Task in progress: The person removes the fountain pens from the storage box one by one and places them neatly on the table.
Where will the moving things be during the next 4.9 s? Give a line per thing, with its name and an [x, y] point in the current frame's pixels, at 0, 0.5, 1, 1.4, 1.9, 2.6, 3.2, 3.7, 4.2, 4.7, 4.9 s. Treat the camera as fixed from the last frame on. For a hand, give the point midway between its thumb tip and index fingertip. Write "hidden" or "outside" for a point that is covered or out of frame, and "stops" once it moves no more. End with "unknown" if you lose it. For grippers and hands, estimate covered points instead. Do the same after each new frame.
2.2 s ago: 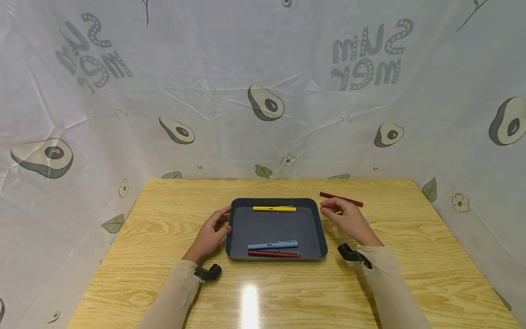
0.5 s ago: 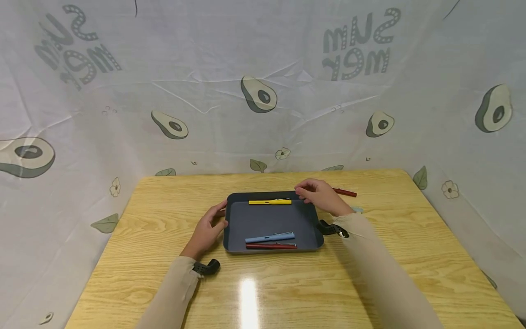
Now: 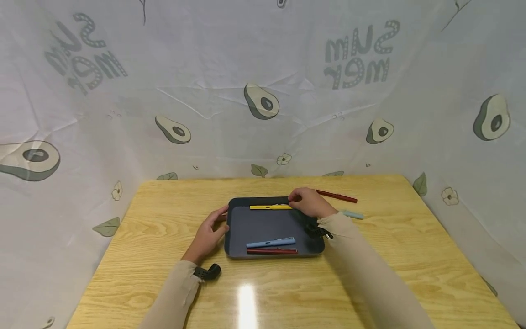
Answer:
yellow fountain pen: [271, 207] [271, 208] [272, 207] [271, 208] [272, 211] [273, 213] [273, 210] [276, 208] [284, 207] [286, 206] [288, 202]
right hand: [294, 203] [291, 206] [292, 208] [292, 207] [292, 213] [294, 216] [294, 212] [297, 205] [306, 205] [310, 206] [312, 203]

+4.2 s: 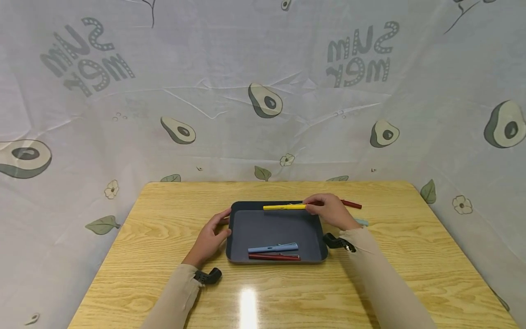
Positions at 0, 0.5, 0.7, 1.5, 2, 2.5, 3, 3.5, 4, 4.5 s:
yellow fountain pen: [286, 207] [288, 206] [290, 202] [295, 199] [297, 199] [301, 198] [307, 201] [315, 197] [321, 193] [323, 187]
right hand: [309, 205] [312, 206] [314, 203] [320, 199] [322, 198] [326, 196] [333, 199] [341, 196] [346, 193] [347, 186]

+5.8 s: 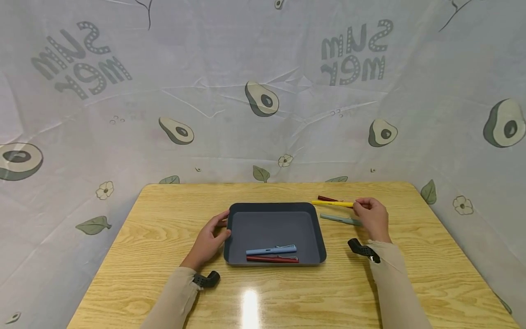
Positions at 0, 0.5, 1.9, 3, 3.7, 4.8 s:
right hand: [359, 202] [362, 208] [338, 200] [324, 204] [311, 209] [292, 237]

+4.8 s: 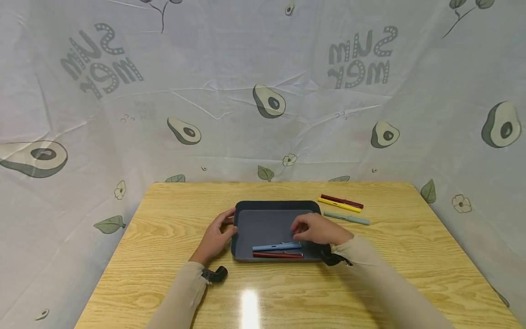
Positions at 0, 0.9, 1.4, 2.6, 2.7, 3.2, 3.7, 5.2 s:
blue fountain pen: [277, 247] [277, 247] [276, 247] [278, 234] [280, 230] [286, 217] [294, 213] [320, 207]
right hand: [298, 235] [295, 245] [295, 247] [298, 235] [299, 231] [306, 222] [314, 219] [340, 214]

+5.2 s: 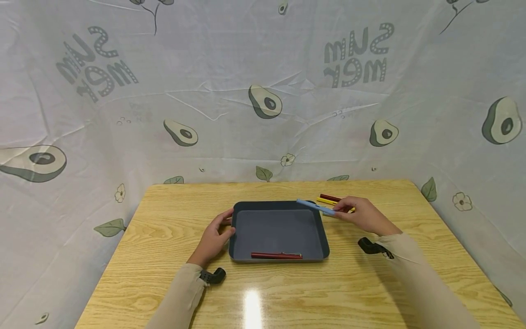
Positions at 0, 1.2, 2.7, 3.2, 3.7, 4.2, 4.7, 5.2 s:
blue fountain pen: [317, 207] [337, 208] stops
right hand: [338, 214] [356, 214] [359, 214] [356, 211] [340, 213] [327, 216] [315, 221] [304, 226]

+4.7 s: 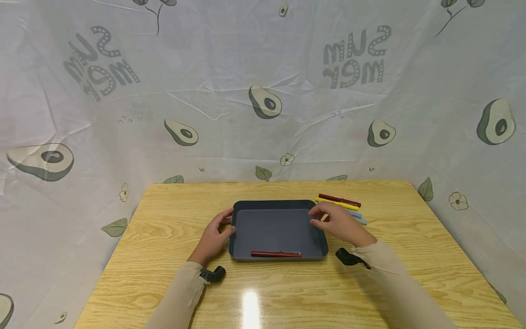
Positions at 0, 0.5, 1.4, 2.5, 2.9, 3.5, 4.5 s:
dark red fountain pen: [276, 254] [276, 254] [276, 254] [275, 254] [278, 246] stops
right hand: [314, 220] [303, 225] [286, 240] [285, 253] [289, 245] [296, 243] [295, 243]

